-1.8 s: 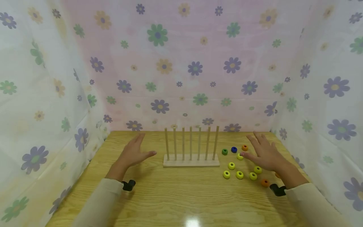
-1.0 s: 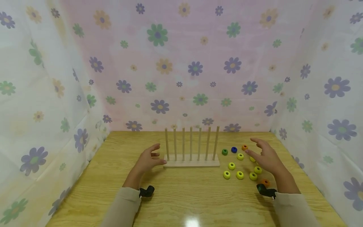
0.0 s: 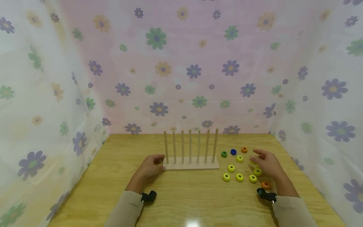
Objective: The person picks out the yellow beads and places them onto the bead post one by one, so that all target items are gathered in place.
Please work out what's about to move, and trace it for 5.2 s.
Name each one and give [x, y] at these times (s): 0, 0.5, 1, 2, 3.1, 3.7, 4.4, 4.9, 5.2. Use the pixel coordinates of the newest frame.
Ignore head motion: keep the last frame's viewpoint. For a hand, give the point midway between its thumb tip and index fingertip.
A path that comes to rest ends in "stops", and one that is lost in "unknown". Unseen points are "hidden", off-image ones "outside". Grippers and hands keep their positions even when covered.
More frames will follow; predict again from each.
yellow bead: [252, 162] [252, 162] [252, 162] [252, 159] [242, 145] [234, 140] [229, 131] [224, 125] [220, 124]
right hand: [255, 155] [255, 157] [255, 160] [254, 159] [244, 145] [237, 139] [232, 132] [226, 125] [222, 124]

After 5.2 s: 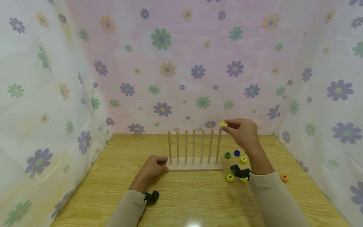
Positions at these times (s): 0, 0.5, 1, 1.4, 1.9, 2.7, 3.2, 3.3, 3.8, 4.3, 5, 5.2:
yellow bead: [224, 124] [217, 123] [207, 123] [199, 124] [191, 125] [178, 125] [172, 127] [171, 127] [169, 129] stops
right hand: [226, 125] [219, 123] [209, 124] [201, 125] [193, 127] [180, 127] [175, 129] [174, 129] stops

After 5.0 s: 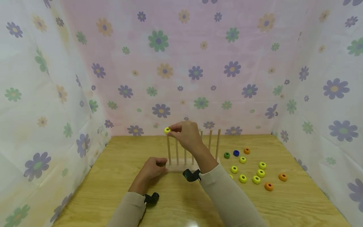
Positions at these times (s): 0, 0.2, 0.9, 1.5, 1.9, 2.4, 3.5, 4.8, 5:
yellow bead: [167, 131] [167, 130] [167, 130] [167, 131] [167, 131] [167, 132] [167, 132] [170, 164] [170, 164]

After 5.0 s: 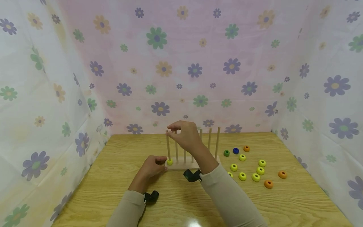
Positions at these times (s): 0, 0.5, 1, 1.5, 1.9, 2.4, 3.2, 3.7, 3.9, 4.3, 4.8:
right hand: [169, 131] [174, 128] [182, 132] [190, 138] [203, 143] [219, 146] [240, 147] [247, 150] [247, 151] [247, 153] [246, 156]

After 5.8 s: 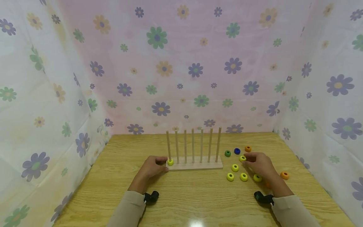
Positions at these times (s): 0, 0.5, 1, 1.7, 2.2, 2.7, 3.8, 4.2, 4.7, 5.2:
yellow bead: [242, 158] [242, 160] [243, 160] [241, 156] [238, 148] [236, 143] [229, 133] [227, 130] [223, 128] [216, 126]
right hand: [247, 160] [247, 162] [247, 162] [244, 157] [242, 149] [239, 144] [233, 134] [230, 131] [226, 129] [220, 127]

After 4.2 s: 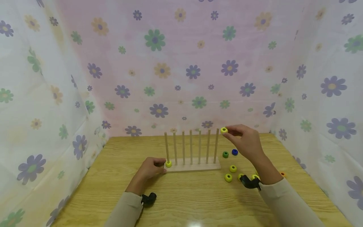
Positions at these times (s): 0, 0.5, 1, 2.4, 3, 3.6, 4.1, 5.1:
yellow bead: [224, 131] [220, 128] [214, 127] [198, 125] [192, 125] [185, 125] [179, 126] [168, 129]
right hand: [228, 132] [224, 130] [217, 128] [201, 126] [195, 127] [188, 126] [183, 127] [171, 131]

